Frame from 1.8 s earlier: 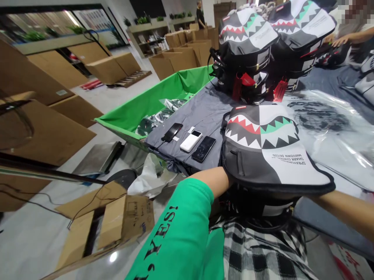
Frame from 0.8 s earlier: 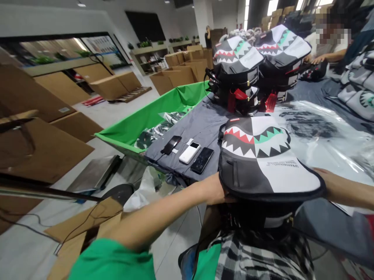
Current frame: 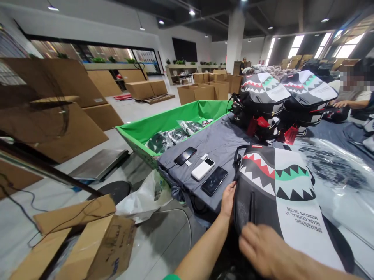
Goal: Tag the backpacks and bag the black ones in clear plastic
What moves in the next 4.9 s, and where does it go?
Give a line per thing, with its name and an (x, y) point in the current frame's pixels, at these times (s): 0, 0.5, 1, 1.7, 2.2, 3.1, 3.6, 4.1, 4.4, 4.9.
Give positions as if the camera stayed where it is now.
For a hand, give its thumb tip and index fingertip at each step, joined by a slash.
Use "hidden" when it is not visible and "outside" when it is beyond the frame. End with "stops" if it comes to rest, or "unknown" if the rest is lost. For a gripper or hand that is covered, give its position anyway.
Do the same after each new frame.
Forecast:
black and white shark-mouth backpack: (283, 204) (280, 203) (284, 200) (297, 207) (285, 206) (288, 201) (291, 204) (276, 194) (274, 194) (282, 200)
white wrapping paper sheet: hidden hidden hidden hidden hidden hidden hidden hidden (371, 259) outside
left hand: (237, 183)/(238, 182) (238, 198)/(227, 203) (281, 252)/(273, 267) (294, 241)/(292, 269) (307, 271)/(300, 270) outside/(347, 279) outside (286, 261)/(277, 257) (283, 274)/(277, 268) outside
right hand: (245, 238)/(246, 242) (240, 177)/(241, 181) (263, 197)/(254, 193) outside/(342, 279) (339, 224)/(329, 221) unknown

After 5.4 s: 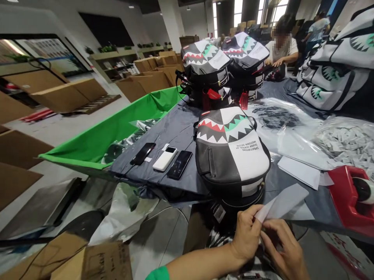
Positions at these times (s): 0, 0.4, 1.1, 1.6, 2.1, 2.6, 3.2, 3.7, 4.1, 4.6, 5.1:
black and white shark-mouth backpack: (231, 156) (231, 156) (231, 156) (231, 156) (231, 156) (231, 156) (232, 152) (233, 154) (232, 149) (234, 139) (232, 144)
white wrapping paper sheet: (283, 204) (251, 216) (226, 203) (222, 202) (258, 206) (256, 200) (248, 205) (247, 206) (242, 193) (243, 162) (239, 178)
left hand: (266, 213)/(270, 212) (231, 214)/(237, 209) (232, 215)/(233, 213) (242, 215)/(240, 210) (236, 212)/(244, 213) (241, 208)/(245, 204) (236, 212)/(239, 205) (239, 213)/(234, 207) (232, 200)/(224, 192) (215, 152)/(221, 157) (217, 172)/(222, 175)
right hand: (270, 234)/(267, 229) (258, 213)/(253, 212) (249, 210)/(233, 202) (252, 211)/(242, 202) (270, 194)/(269, 199) (279, 183)/(282, 187) (261, 202)/(260, 203) (258, 201)/(262, 203) (259, 191)/(264, 186) (255, 167)/(260, 163) (254, 180)/(254, 184)

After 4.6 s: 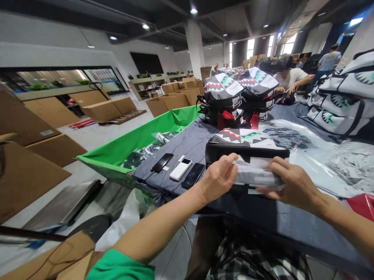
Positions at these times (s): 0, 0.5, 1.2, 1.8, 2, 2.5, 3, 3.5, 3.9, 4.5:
black and white shark-mouth backpack: (247, 156) (245, 160) (242, 165) stops
white wrapping paper sheet: (255, 176) (250, 191) (246, 212) (250, 207) (252, 213) (253, 214) (250, 210) (247, 211) (244, 217) (242, 211)
left hand: (231, 166)/(235, 170) (231, 184)/(235, 187) (238, 222)/(234, 211) (243, 213)/(244, 213) (241, 210)/(240, 215) (240, 216)/(240, 215) (235, 212)/(233, 211) (234, 211)/(229, 209) (233, 225)/(232, 224) (230, 217)/(227, 219)
right hand: (265, 182)/(270, 178) (264, 195)/(265, 198) (262, 211)/(253, 203) (261, 205)/(262, 214) (261, 206)/(264, 212) (265, 200)/(262, 210) (260, 194)/(260, 202) (260, 200)/(263, 204) (262, 206)/(265, 210) (253, 195)/(256, 199)

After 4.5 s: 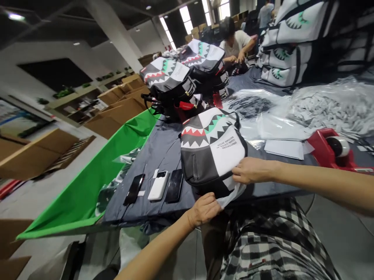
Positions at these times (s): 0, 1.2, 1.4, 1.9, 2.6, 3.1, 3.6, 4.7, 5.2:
black and white shark-mouth backpack: (213, 152) (215, 150) (215, 149) (213, 149) (215, 148) (218, 147) (221, 147) (219, 147) (222, 145)
white wrapping paper sheet: (231, 196) (244, 183) (242, 184) (242, 180) (226, 191) (246, 186) (256, 174) (259, 170) (259, 174)
left hand: (221, 208)/(220, 211) (240, 194)/(236, 201) (241, 195)/(236, 201) (241, 194)/(234, 192) (210, 191)/(214, 190) (246, 166)/(252, 191) (256, 181)/(254, 184) (255, 182)/(255, 179) (261, 187)/(259, 183)
right hand: (235, 175)/(240, 177) (249, 180)/(251, 178) (245, 174)/(247, 180) (250, 165)/(248, 173) (236, 186)/(234, 185) (248, 185)/(241, 176) (263, 166)/(265, 170) (361, 160)/(362, 167) (302, 185)/(302, 194)

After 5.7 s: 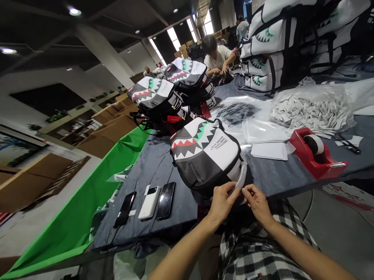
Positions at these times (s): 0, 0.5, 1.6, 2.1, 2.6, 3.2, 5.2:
black and white shark-mouth backpack: (206, 156) (207, 155) (208, 157) (210, 159) (210, 159) (208, 161) (205, 169)
white wrapping paper sheet: (241, 177) (241, 177) (236, 190) (234, 196) (235, 195) (234, 203) (207, 211)
left hand: (243, 190)/(243, 188) (240, 189)/(244, 184) (214, 198)/(224, 193) (217, 201)/(219, 203) (219, 197)/(215, 203) (202, 211)/(215, 210) (226, 238)/(229, 226)
right hand: (242, 189)/(244, 195) (234, 189)/(237, 187) (236, 192)/(232, 193) (230, 196)/(231, 198) (231, 200)/(233, 203) (236, 209)/(234, 203) (258, 149)/(266, 148)

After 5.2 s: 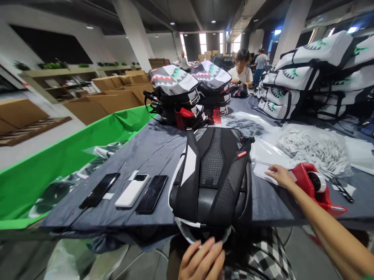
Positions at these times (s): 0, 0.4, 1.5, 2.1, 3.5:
black and white shark-mouth backpack: (213, 175) (211, 166) stops
white wrapping paper sheet: (266, 173) (268, 174) (267, 236) (277, 244) (248, 230)
left hand: (221, 258)/(227, 245) (219, 203)/(223, 187) (256, 231)/(255, 231) (239, 214)/(230, 208) (246, 233)/(242, 226)
right hand: (263, 170)/(269, 172) (266, 169)/(271, 174) (263, 221)/(261, 220) (279, 243)/(282, 245) (231, 210)/(239, 212)

